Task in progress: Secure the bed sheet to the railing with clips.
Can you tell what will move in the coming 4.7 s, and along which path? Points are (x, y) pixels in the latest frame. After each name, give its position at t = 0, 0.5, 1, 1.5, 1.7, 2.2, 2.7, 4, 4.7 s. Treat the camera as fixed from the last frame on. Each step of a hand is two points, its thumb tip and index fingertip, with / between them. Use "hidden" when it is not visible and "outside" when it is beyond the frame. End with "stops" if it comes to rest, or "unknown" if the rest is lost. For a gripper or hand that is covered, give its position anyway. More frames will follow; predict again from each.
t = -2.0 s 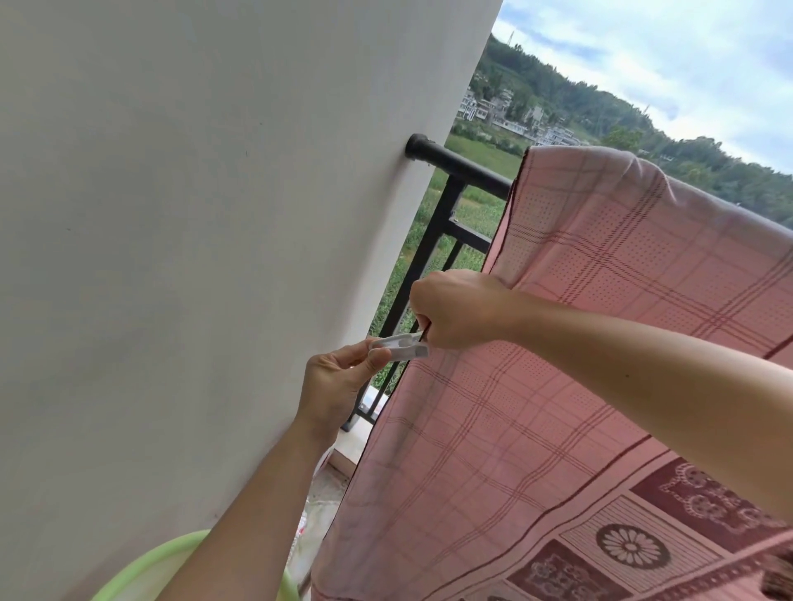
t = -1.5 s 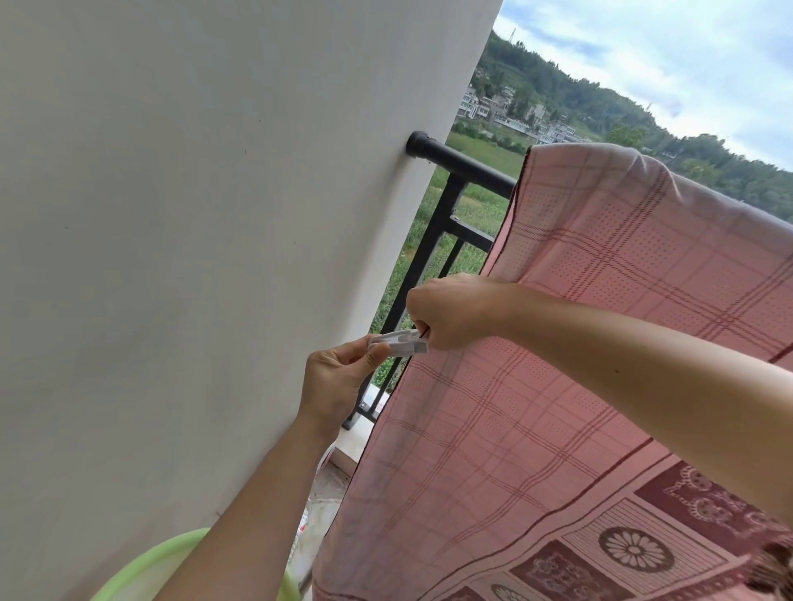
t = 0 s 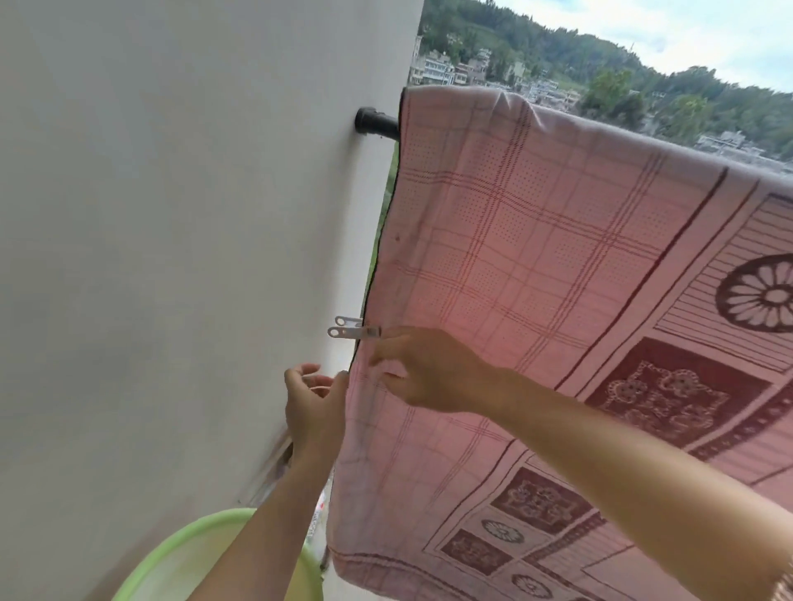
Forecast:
left hand: (348, 369)/(322, 367) (687, 523)/(695, 513) outside outside unknown
right hand: (378, 370)/(365, 361) (773, 577)/(754, 538) outside unknown

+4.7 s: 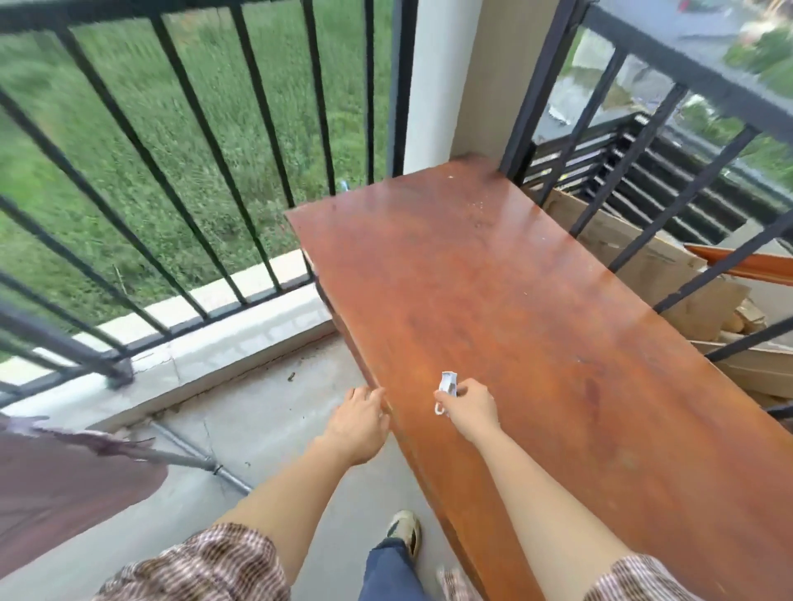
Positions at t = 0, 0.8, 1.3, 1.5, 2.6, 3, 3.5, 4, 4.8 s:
metal clothes clip: (446, 389) outside hidden hidden hidden hidden hidden hidden hidden
left hand: (383, 410)/(381, 384) outside unknown
right hand: (439, 392)/(447, 397) outside unknown

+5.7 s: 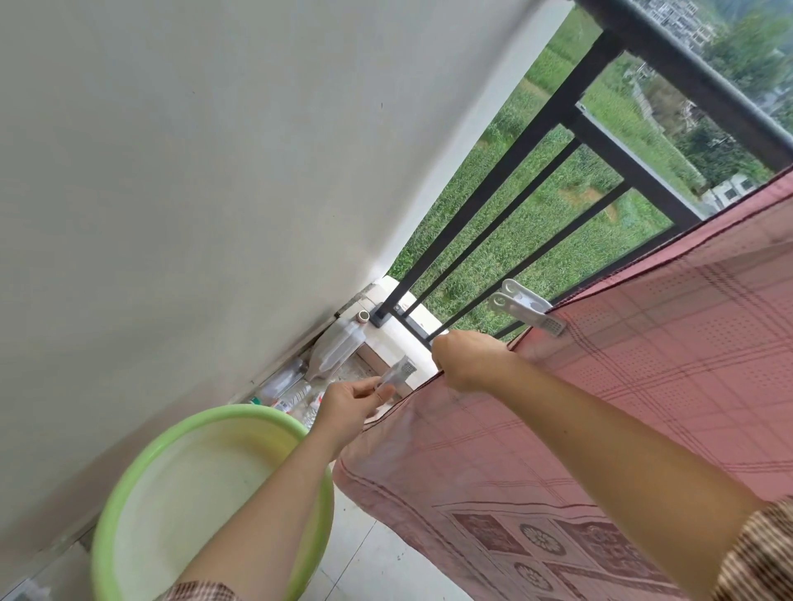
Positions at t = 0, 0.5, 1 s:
metal clothes clip: (395, 374) (415, 391) (406, 391)
left hand: (393, 387)/(387, 373) (414, 392)/(404, 407) (399, 390)/(384, 388)

